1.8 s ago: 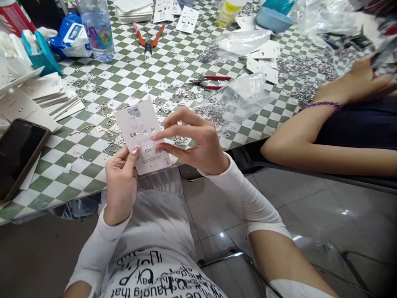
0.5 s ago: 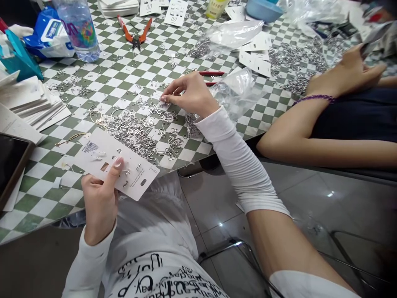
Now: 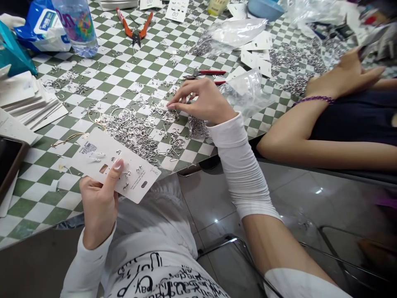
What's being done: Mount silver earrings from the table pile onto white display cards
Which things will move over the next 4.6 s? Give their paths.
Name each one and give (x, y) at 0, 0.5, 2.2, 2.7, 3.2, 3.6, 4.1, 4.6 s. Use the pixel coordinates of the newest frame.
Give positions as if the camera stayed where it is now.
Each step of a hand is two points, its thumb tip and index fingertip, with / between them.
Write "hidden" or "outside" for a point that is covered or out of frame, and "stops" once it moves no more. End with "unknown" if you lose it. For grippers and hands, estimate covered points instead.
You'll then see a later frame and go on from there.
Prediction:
white earring display card: (116, 164) (115, 164) (114, 161) (115, 160) (115, 160) (123, 153) stops
tiny silver earring back: hidden hidden hidden hidden (194, 148) (155, 154) (138, 156) (139, 154)
left hand: (122, 161)/(108, 189) (121, 163)/(100, 196) (123, 157)/(99, 194) (126, 157)/(107, 189) (128, 156)/(108, 187) (136, 151)/(112, 186) (136, 153)/(115, 189) (137, 153)/(116, 187)
right hand: (166, 107)/(166, 106) (163, 101)/(165, 101) (199, 150)/(194, 146) (203, 148)/(199, 143) (195, 148)/(196, 149) (156, 157)/(157, 152) (139, 155)/(144, 154) (142, 153)/(143, 156)

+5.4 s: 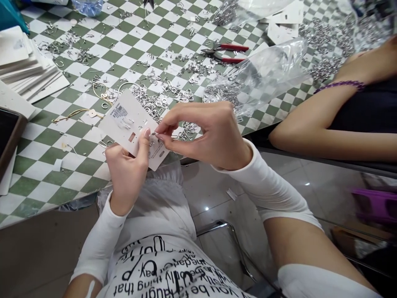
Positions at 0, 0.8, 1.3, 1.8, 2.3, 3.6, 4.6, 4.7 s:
white earring display card: (135, 130) (127, 124) (124, 127) (116, 124) (131, 138) (132, 141) (115, 136) (113, 134)
tiny silver earring back: hidden hidden (209, 123) (215, 123) (158, 123) (145, 129) (135, 126) (135, 125)
left hand: (149, 132)/(125, 169) (145, 126)/(121, 169) (140, 135)/(133, 152) (136, 128)/(145, 152) (141, 137)/(143, 133) (139, 139)/(140, 129) (134, 135)/(132, 131) (134, 134)/(130, 129)
right hand: (163, 132)/(162, 138) (191, 112)/(187, 109) (211, 126)/(212, 125) (217, 120)/(221, 121) (161, 129)/(175, 132) (152, 132)/(172, 139) (146, 135)/(149, 130) (145, 137)/(144, 123)

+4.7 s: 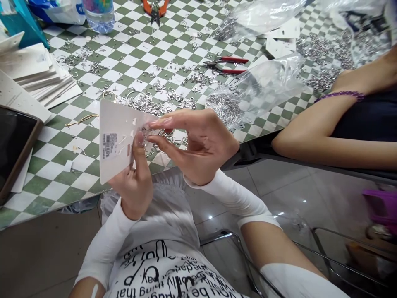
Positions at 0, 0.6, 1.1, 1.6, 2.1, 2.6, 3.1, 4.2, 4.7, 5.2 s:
white earring display card: (124, 137) (127, 141) (137, 140) (141, 143) (140, 153) (145, 168) (152, 185) hidden (154, 174) hidden
tiny silver earring back: (145, 129) (149, 135) (158, 139) (164, 143) (163, 148) hidden hidden hidden hidden hidden
small silver stud earring: hidden hidden hidden hidden hidden hidden hidden (198, 109) (193, 113) (147, 146)
left hand: (142, 138)/(139, 133) (146, 142)/(148, 140) (157, 144)/(163, 159) (157, 149)/(161, 172) (160, 153)/(157, 161) unknown
right hand: (153, 141)/(154, 128) (153, 134)/(152, 133) (161, 141)/(164, 141) (168, 145)/(171, 146) (167, 152)/(169, 151) (263, 115)/(275, 115) (212, 112)/(210, 109) (200, 110)/(204, 114) (194, 118)/(197, 113) (143, 156)/(155, 142)

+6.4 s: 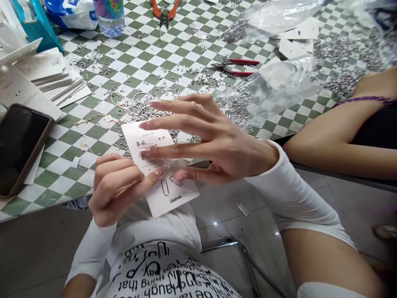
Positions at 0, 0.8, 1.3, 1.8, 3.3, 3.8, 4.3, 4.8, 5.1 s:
white earring display card: (159, 166) (146, 130) (141, 112) (141, 109) (123, 121) stops
left hand: (154, 170)/(157, 179) (140, 148)/(137, 147) (145, 132)/(144, 136) (150, 130)/(154, 144) (127, 131)/(126, 161) (130, 131)/(128, 164) (129, 131)/(130, 157) (129, 131)/(131, 156) (131, 131)/(133, 155)
right hand: (171, 172)/(145, 158) (207, 178)/(182, 113) (149, 146)/(142, 147) (159, 131)/(154, 138) (190, 117)/(193, 115) (187, 121)/(190, 123) (187, 130)/(187, 129) (188, 132)/(187, 134) (185, 137)/(187, 136)

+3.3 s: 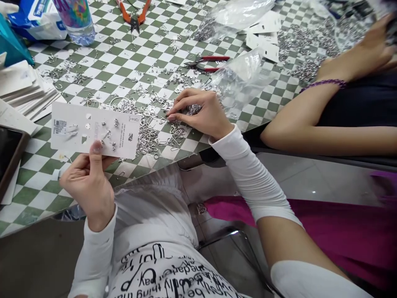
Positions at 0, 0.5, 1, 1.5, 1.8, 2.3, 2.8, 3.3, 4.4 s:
tiny silver earring back: hidden hidden hidden hidden (163, 137) (163, 135) (141, 140) (109, 154) (112, 150)
left hand: (101, 140)/(105, 170) (103, 140)/(106, 172) (103, 140)/(108, 164) (103, 139)/(110, 163) (104, 140)/(112, 162) (106, 143)/(114, 164) (111, 144)/(116, 167) (109, 148)/(112, 171) (110, 147)/(112, 173)
right hand: (167, 118)/(169, 116) (163, 123)/(168, 125) (165, 131)/(164, 131) (166, 133)/(165, 135) (163, 138)/(165, 138) (164, 137)/(163, 135) (139, 142)/(144, 140) (109, 153)/(116, 152) (112, 150)/(118, 151)

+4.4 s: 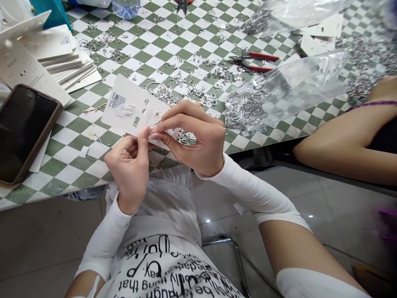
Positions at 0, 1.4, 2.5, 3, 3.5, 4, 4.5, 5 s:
white earring display card: (138, 113) (137, 112) (136, 110) (137, 110) (133, 113) (136, 110) (130, 105) (107, 65)
tiny silver earring back: (152, 132) (146, 138) (151, 136) (150, 136) hidden hidden hidden hidden
tiny silver earring back: hidden hidden hidden hidden hidden (164, 77) (178, 59) (149, 100)
left hand: (149, 129)/(145, 157) (145, 129)/(145, 156) (144, 129)/(147, 155) (145, 131)/(148, 156) (144, 125)/(146, 147) (142, 123)/(145, 149) (136, 125)/(142, 147) (122, 110)/(131, 121)
right hand: (153, 132)/(157, 135) (149, 138)/(150, 140) (159, 133)/(156, 141) (159, 134)/(153, 142) (166, 66)/(169, 61) (162, 81)/(165, 78) (167, 67)/(182, 53) (155, 103)/(157, 104)

